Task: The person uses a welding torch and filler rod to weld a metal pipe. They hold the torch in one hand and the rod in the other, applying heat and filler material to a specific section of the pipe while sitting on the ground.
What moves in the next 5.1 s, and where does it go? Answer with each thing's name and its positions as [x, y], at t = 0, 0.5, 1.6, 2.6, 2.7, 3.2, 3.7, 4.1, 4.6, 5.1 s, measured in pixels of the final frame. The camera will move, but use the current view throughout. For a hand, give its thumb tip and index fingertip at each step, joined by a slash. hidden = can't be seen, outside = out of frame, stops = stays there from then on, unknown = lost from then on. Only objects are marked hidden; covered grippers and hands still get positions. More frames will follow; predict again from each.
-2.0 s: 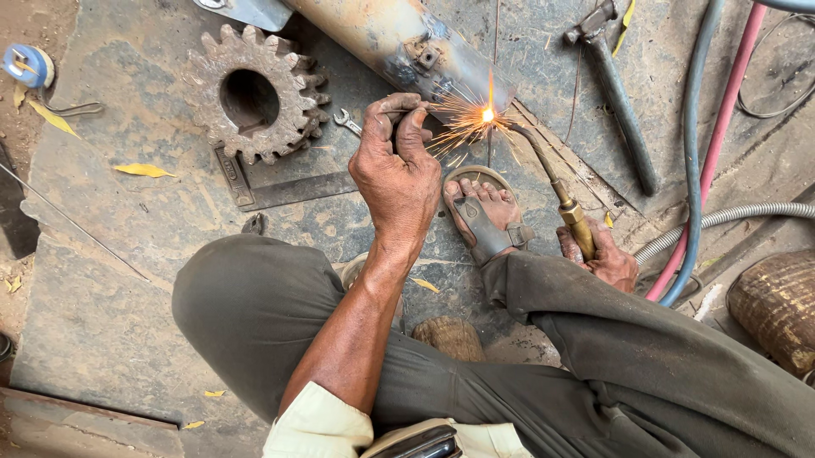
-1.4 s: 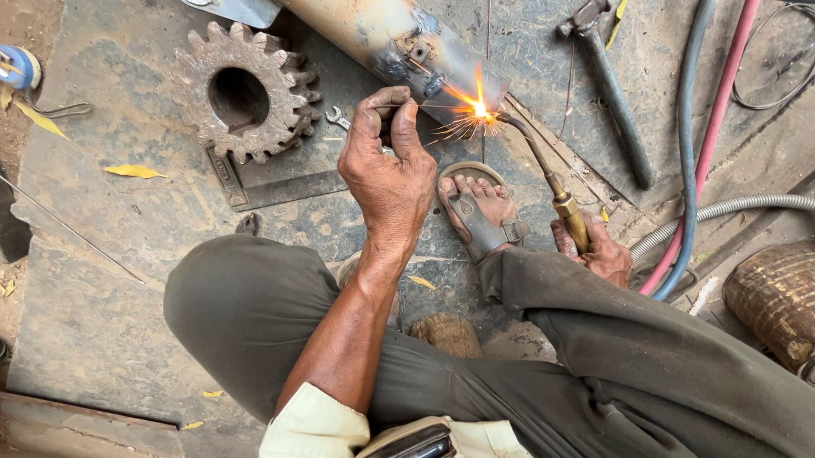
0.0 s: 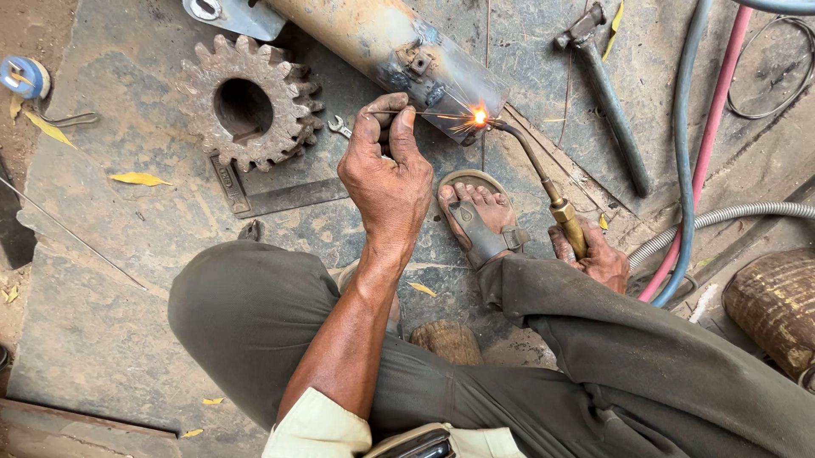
right hand: [553, 236]/[565, 222] [550, 236]/[564, 223] [548, 241]/[568, 250] [549, 237]/[563, 218] stops

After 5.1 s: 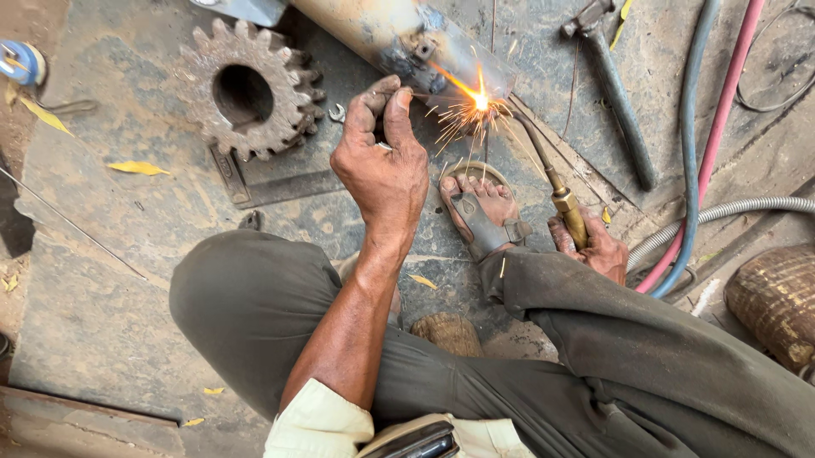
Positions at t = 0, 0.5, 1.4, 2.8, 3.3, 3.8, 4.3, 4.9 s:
left hand: [403, 98]/[398, 88] [400, 95]/[400, 108] [396, 94]/[399, 106] [389, 94]/[377, 78] stops

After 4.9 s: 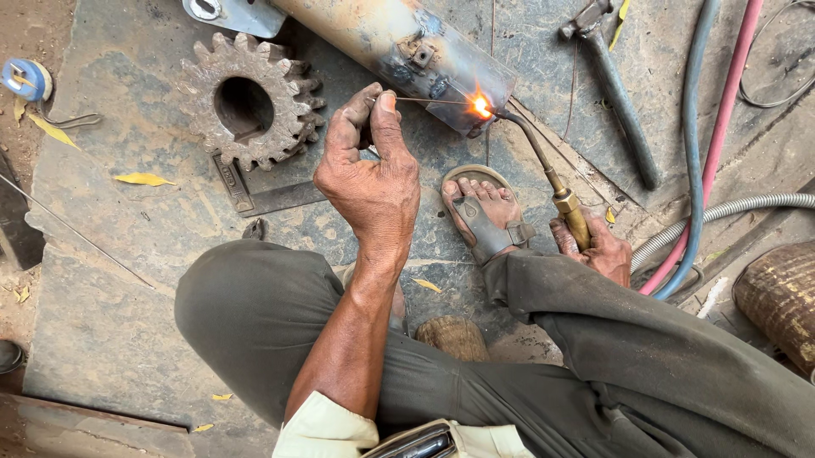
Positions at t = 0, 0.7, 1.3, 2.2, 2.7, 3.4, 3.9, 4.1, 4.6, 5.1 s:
right hand: [552, 229]/[566, 214] [553, 227]/[566, 212] [552, 227]/[566, 214] [551, 227]/[564, 212] [550, 230]/[570, 219] [551, 227]/[571, 234] [551, 228]/[572, 234] [551, 227]/[571, 234] stops

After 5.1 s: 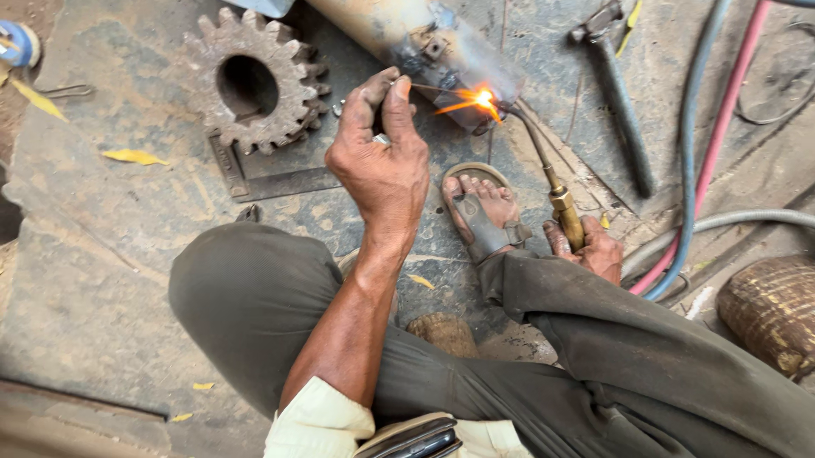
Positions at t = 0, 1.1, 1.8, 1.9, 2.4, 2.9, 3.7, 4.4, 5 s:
left hand: [402, 90]/[395, 75] [407, 91]/[403, 78] [406, 90]/[401, 77] [405, 90]/[400, 79] [399, 82]/[404, 86] [400, 86]/[406, 92] [401, 85]/[407, 89] [398, 85]/[402, 89] [397, 83]/[402, 85]
right hand: [547, 227]/[565, 231] [546, 229]/[564, 238] [545, 227]/[564, 226] [547, 225]/[565, 211] [549, 221]/[563, 207] [549, 219]/[564, 205] [546, 218]/[560, 205] [546, 224]/[559, 223] [542, 224]/[559, 221]

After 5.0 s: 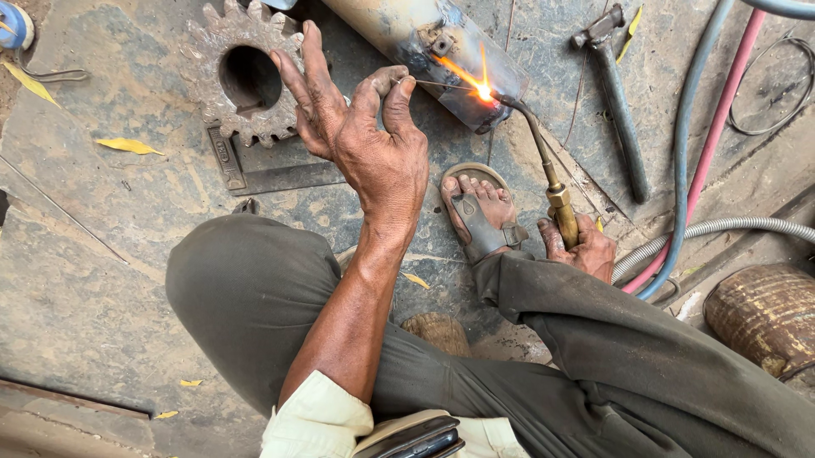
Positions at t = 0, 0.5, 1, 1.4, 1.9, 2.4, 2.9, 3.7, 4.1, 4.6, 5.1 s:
right hand: [540, 226]/[555, 224] [540, 225]/[556, 223] [540, 223]/[561, 202] stops

